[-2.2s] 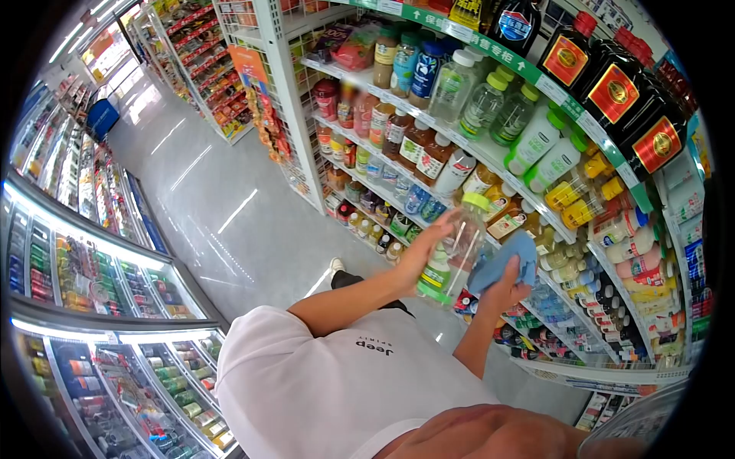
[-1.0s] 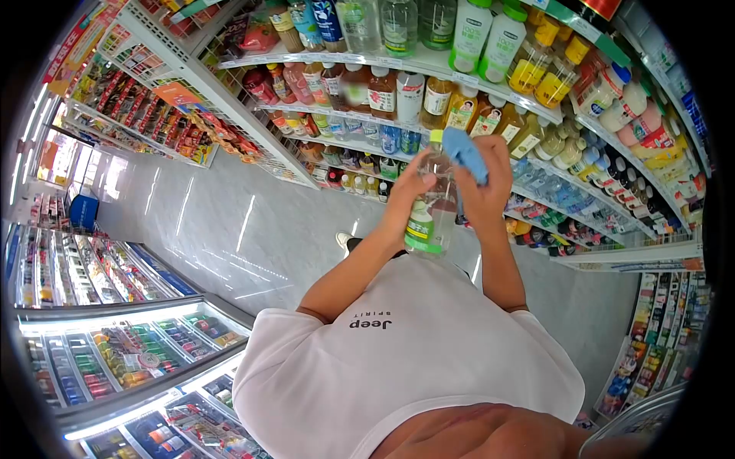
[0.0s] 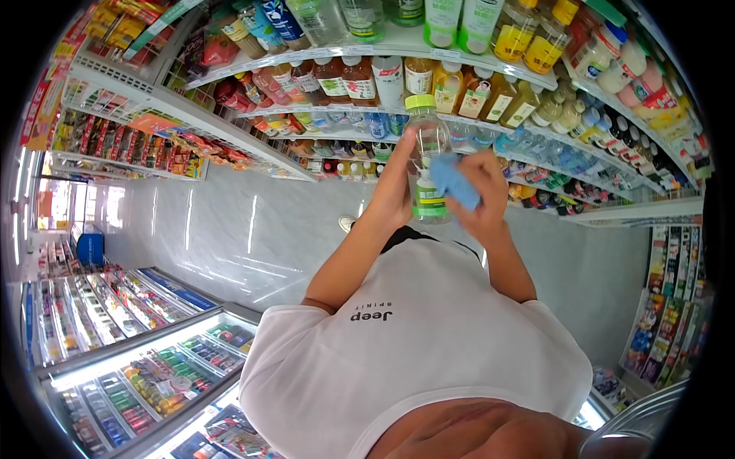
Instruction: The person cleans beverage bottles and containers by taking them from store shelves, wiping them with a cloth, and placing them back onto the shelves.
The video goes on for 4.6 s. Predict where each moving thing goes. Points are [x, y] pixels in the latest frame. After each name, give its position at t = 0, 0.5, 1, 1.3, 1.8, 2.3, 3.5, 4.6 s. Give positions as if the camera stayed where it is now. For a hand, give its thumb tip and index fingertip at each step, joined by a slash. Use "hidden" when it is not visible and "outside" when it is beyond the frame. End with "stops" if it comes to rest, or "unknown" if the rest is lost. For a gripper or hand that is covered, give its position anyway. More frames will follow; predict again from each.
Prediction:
blue cleaning cloth: [454, 181] [440, 220] [483, 166] [485, 169] [493, 172] [456, 251] [462, 251] [461, 237]
clear bottle with lime cap: [428, 161] [435, 165] [455, 203] [453, 208] [462, 207] [439, 185] [440, 179] [441, 173]
left hand: [406, 130]/[431, 128] [411, 135]/[438, 134] [452, 171]/[463, 174] [439, 175]/[462, 178] [436, 167]/[472, 184] [414, 152]/[452, 159] [417, 150]/[454, 151] [423, 144]/[449, 147]
right hand: [444, 196]/[451, 167] [433, 229]/[436, 209] [474, 178]/[480, 151] [476, 181]/[479, 154] [487, 181]/[492, 154] [447, 268]/[451, 240] [452, 261]/[456, 242] [457, 248]/[456, 227]

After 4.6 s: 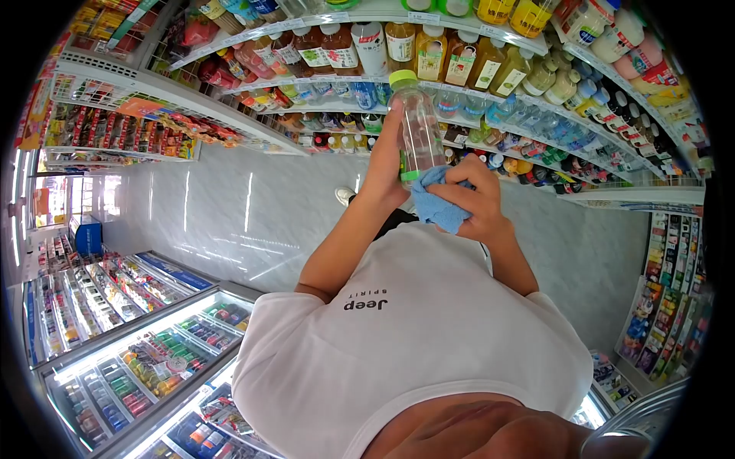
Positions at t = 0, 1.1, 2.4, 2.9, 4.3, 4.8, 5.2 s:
blue cleaning cloth: [438, 200] [475, 156] [468, 159] [466, 145] [503, 179] [502, 180] [492, 178]
clear bottle with lime cap: [417, 133] [378, 128] [427, 167] [422, 140] outside stops
left hand: [395, 102]/[425, 107] [392, 128]/[389, 110] [418, 185]/[430, 144] [418, 141]/[413, 109] outside outside outside
right hand: [434, 212]/[430, 187] [469, 160]/[474, 140] [463, 168]/[460, 150] [458, 138]/[461, 121] [504, 168]/[507, 166] [501, 172]/[506, 168] [490, 171]/[496, 166]

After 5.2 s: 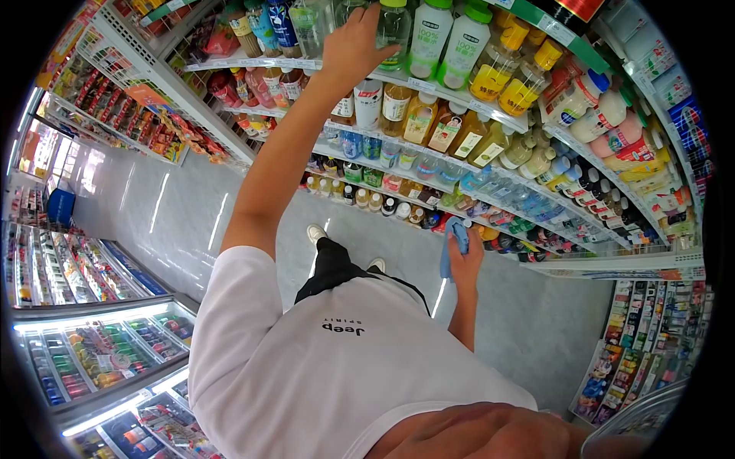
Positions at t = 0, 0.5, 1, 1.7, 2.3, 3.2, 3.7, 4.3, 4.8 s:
blue cleaning cloth: [454, 242] [449, 240] [450, 239] [441, 242] [443, 239] [462, 196] [440, 190] [454, 184] [449, 187]
clear bottle with lime cap: [392, 33] [392, 37] [388, 49] stops
white bottle with green cap: [430, 37] [430, 37] [430, 37] [432, 37] [406, 40] [411, 199] [411, 201] [422, 214] [421, 207]
left hand: [392, 47]/[373, 7] [393, 45]/[373, 6] [427, 37]/outside [438, 42]/outside [421, 59]/[384, 4] [397, 162]/[431, 174] [405, 167]/[424, 170] [417, 183]/[433, 170] [418, 176]/[437, 182]
right hand: [452, 236]/[459, 231] [448, 236]/[455, 230] [449, 236]/[455, 229] [439, 240]/[445, 232] [440, 236]/[447, 229] [461, 193]/[475, 174] [430, 197]/[447, 173] [443, 195]/[456, 170] [436, 203]/[448, 175]

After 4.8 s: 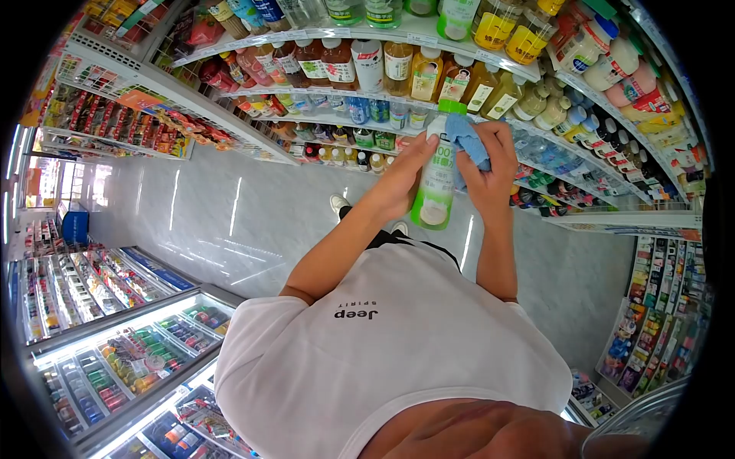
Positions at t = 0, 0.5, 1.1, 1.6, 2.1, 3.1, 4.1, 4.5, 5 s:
blue cleaning cloth: [466, 141] [449, 189] [444, 163] [428, 185] [437, 184] [425, 208] [470, 142] [463, 142] [454, 146]
white bottle with green cap: [439, 165] [425, 140] [432, 158] [420, 151] [417, 146] [424, 145] [426, 173] [424, 169] [422, 161]
left hand: [431, 132]/[452, 137] [410, 110]/[443, 122] [420, 136]/[428, 127] [399, 125]/[424, 124] [397, 119]/[433, 123] [415, 129]/[432, 128] [419, 159]/[430, 130] [413, 146]/[427, 127] [410, 137]/[431, 138]
right hand: [454, 159]/[463, 128] [444, 203]/[445, 173] [446, 171]/[450, 143] [425, 197]/[427, 170] [429, 197]/[432, 171] [426, 219]/[420, 197] [459, 150]/[467, 124] [454, 150]/[464, 123] [446, 154]/[454, 128]

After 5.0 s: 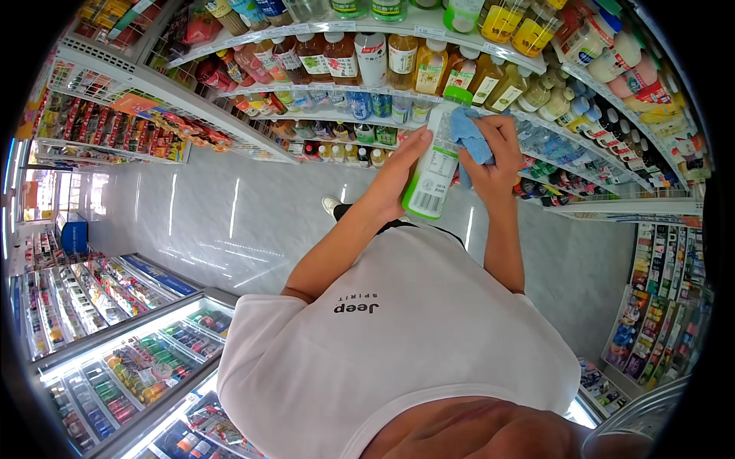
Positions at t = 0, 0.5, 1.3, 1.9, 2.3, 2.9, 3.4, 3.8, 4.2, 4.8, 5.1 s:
blue cleaning cloth: [470, 139] [459, 146] [443, 175] [465, 139] [464, 183] [496, 181] [490, 169] [487, 159] [476, 163] [433, 188] [453, 191]
white bottle with green cap: [438, 155] [435, 143] [427, 127] [442, 155] [433, 148] [443, 160] [444, 174] [449, 167] [434, 148] [422, 146] [413, 108]
left hand: [426, 131]/[445, 131] [417, 120]/[444, 125] [404, 109]/[421, 108] [427, 135]/[428, 122] [450, 192]/[434, 131] [431, 177]/[453, 128] [417, 183]/[452, 149] [455, 193]/[446, 137] [442, 143]/[437, 130] [396, 105]/[416, 118] [374, 86]/[408, 83]
right hand: [462, 147]/[470, 121] [452, 155]/[455, 128] [441, 190]/[440, 161] [455, 151]/[465, 123] [459, 188]/[461, 162] [483, 185]/[494, 155] [483, 177]/[481, 158] [479, 169]/[493, 143] [469, 171]/[478, 146] [432, 193]/[437, 175] [450, 193]/[460, 175]

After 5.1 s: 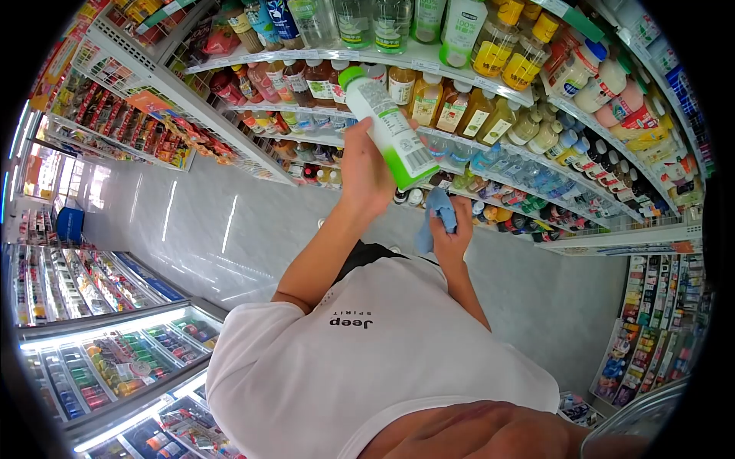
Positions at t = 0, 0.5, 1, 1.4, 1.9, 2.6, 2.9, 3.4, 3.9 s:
blue cleaning cloth: [436, 215] [468, 199] [462, 193] [468, 220] [482, 231] [473, 232] [470, 232] [474, 235] [474, 243]
white bottle with green cap: [388, 126] [384, 95] [464, 127] [447, 36] [456, 29] [455, 23] [472, 28] stops
left hand: [366, 111]/[397, 111] [428, 94]/[399, 63] [463, 159]/[453, 90] [434, 50]/outside [440, 41]/outside [436, 23]/outside [438, 22]/outside [500, 41]/outside [510, 45]/[506, 2]
right hand: [433, 216]/[443, 200] [464, 197]/[471, 191] [449, 187]/[463, 176] [465, 211]/[474, 205] [481, 223]/[487, 220] [469, 226]/[477, 225] [465, 228]/[474, 223] [469, 230]/[479, 225] [469, 235]/[479, 231]

